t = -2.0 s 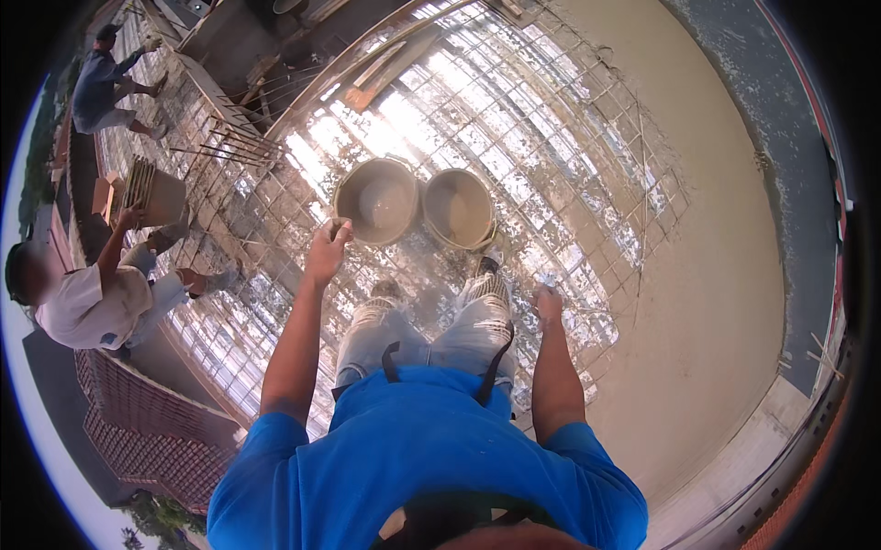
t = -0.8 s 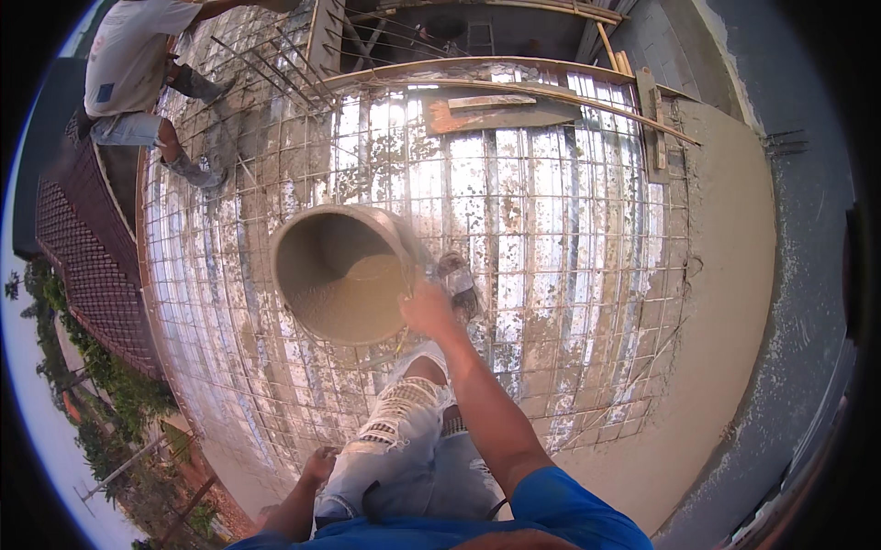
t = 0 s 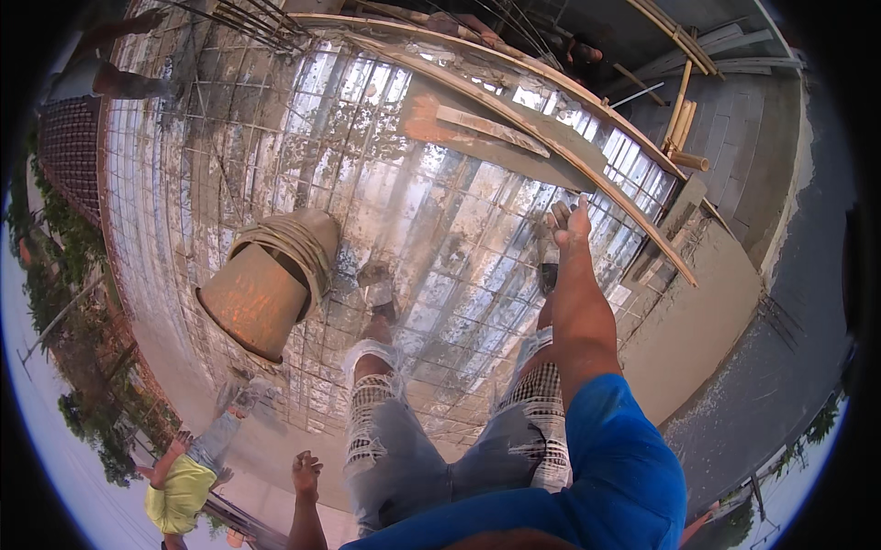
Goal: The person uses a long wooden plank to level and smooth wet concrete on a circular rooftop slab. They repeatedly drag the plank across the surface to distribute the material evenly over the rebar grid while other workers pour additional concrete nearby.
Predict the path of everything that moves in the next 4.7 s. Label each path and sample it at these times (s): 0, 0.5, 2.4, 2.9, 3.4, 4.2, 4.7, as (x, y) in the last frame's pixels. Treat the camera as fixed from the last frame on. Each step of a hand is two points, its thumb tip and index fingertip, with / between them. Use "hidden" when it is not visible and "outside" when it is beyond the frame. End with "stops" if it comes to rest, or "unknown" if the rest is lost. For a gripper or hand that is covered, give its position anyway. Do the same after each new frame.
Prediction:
long wooden plank: (537, 135) (559, 146) (429, 407) (422, 432) (410, 471) (447, 539) (413, 525)
left hand: (306, 453)/(308, 452) (492, 477)/(513, 471) unknown
right hand: (586, 196)/(570, 201) (608, 168)/(596, 164) (431, 404)/(440, 405) (399, 450)/(409, 448) (375, 482)/(383, 480) (410, 532)/(410, 527) (400, 543)/(398, 539)

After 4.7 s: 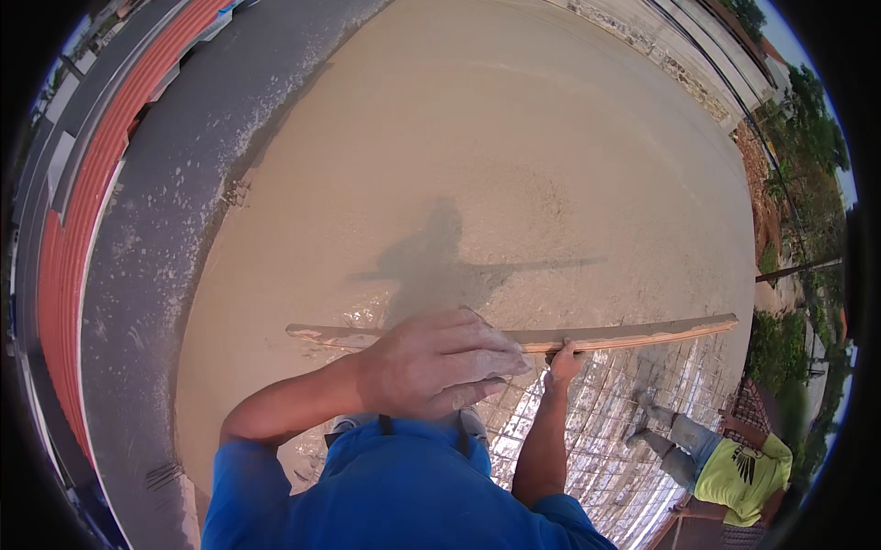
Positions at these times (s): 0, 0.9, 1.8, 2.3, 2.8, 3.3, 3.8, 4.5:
long wooden plank: (530, 341) (569, 303) (473, 259) (482, 246) (487, 224) (472, 208) (455, 192) (421, 165)
left hand: (486, 394)/(506, 370) outside (358, 240)/(362, 231) (375, 248)/(373, 238) (391, 239)/(388, 230) (389, 231)/(386, 222) (381, 232)/(379, 225) (362, 236)/(354, 230)
right hand: (568, 342)/(567, 342) (569, 302)/(570, 302) (488, 258)/(492, 268) (495, 237)/(509, 251) (502, 219)/(517, 231) (496, 199)/(512, 209) (479, 178)/(497, 183) (428, 151)/(445, 154)

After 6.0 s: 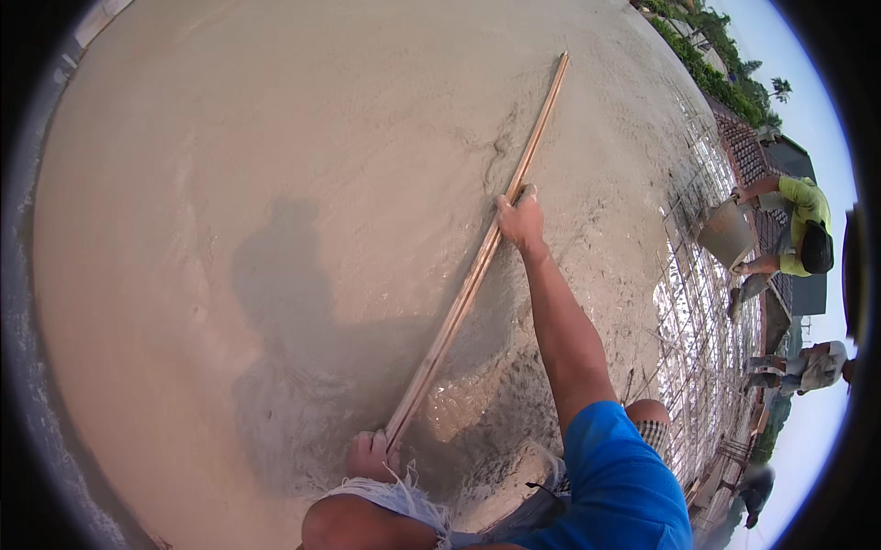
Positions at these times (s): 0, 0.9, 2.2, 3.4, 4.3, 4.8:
long wooden plank: (482, 258) (425, 241) (310, 258) (193, 342) (386, 326) (487, 303)
left hand: (393, 449)/(381, 436) (389, 441)/(373, 424) (350, 455)/(331, 445) (348, 500)/(333, 502) (354, 523)/(334, 514) (354, 465)/(341, 454)
right hand: (501, 198)/(531, 190) (438, 157)/(465, 145) (303, 167)/(331, 140) (163, 314)/(178, 293) (367, 285)/(390, 255) (517, 253)/(541, 247)

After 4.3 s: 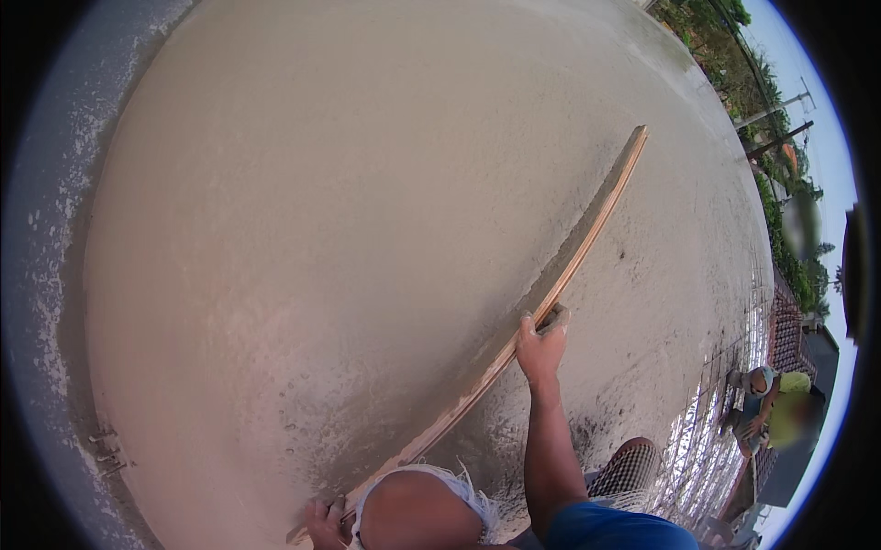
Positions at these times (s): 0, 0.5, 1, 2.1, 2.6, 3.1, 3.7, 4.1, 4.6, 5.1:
long wooden plank: (507, 355) (579, 371) (601, 333) (614, 284) (583, 261) (555, 233) (526, 209) (502, 201) (476, 199) (444, 196)
left hand: (347, 511)/(329, 495) (401, 460)/(397, 445) (509, 417)/(515, 393) (550, 397)/(559, 366) (539, 388)/(543, 355) (531, 372)/(525, 336) (521, 352)/(510, 314) (507, 348)/(493, 310) (497, 348)/(474, 312) (481, 342)/(457, 308)
right hand: (526, 317)/(550, 304) (610, 344)/(625, 347) (579, 335)/(604, 343) (600, 288)/(612, 281) (575, 260)/(586, 255) (547, 232)/(560, 222) (522, 206)/(533, 199) (499, 198)/(510, 188) (476, 194)/(484, 180) (443, 194)/(451, 179)

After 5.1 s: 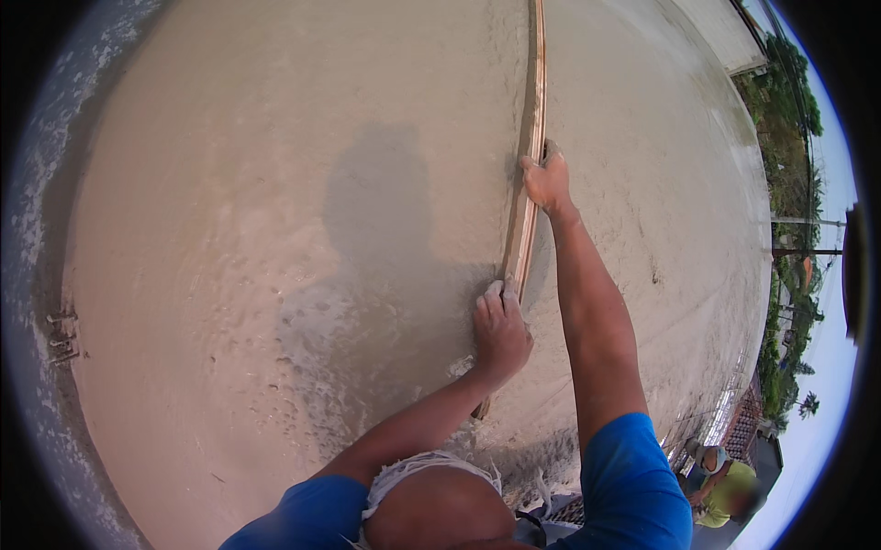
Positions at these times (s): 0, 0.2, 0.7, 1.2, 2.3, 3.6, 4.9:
long wooden plank: (530, 162) (520, 157) (485, 154) (446, 149) (379, 176) (284, 284) (359, 463)
left hand: (517, 325)/(507, 281) (511, 327)/(499, 285) (501, 322)/(482, 283) (492, 324)/(464, 289) (487, 348)/(445, 314) (267, 280)/(245, 241) (316, 471)/(314, 456)
right hand: (525, 161)/(536, 149) (514, 159)/(525, 144) (479, 154)/(490, 135) (439, 152)/(451, 131) (381, 193)/(379, 156) (396, 360)/(384, 330) (467, 459)/(443, 447)

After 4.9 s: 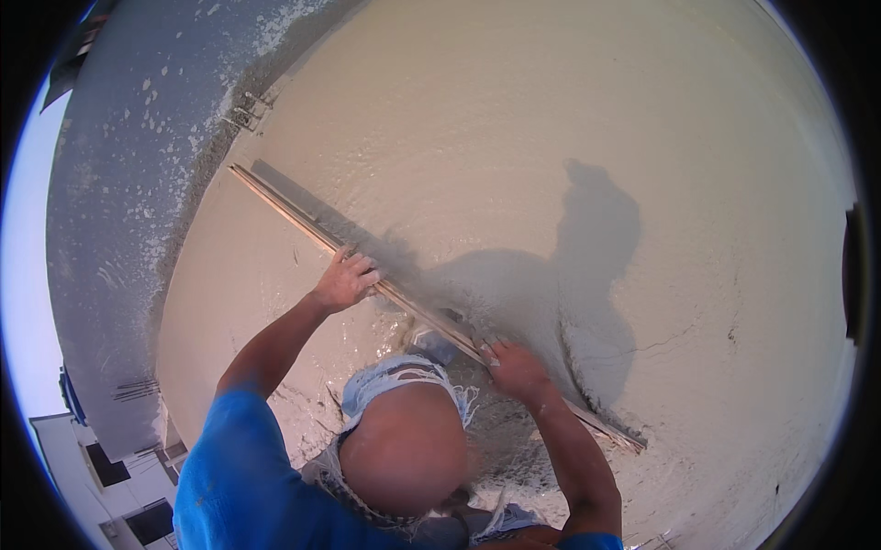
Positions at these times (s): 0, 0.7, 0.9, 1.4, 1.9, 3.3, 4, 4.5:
long wooden plank: (409, 302) (387, 469) outside outside (233, 514) (529, 515) (565, 486) (579, 452)
left hand: (371, 290)/(382, 274) (287, 439)/(297, 426) outside outside outside (376, 497)/(383, 483) (430, 466)/(434, 454) (434, 457)/(427, 449)
right hand: (489, 372)/(480, 343) (504, 519)/(509, 494) outside/(508, 548) outside outside (544, 510)/(552, 506) (585, 477)/(601, 482) (595, 436)/(618, 440)

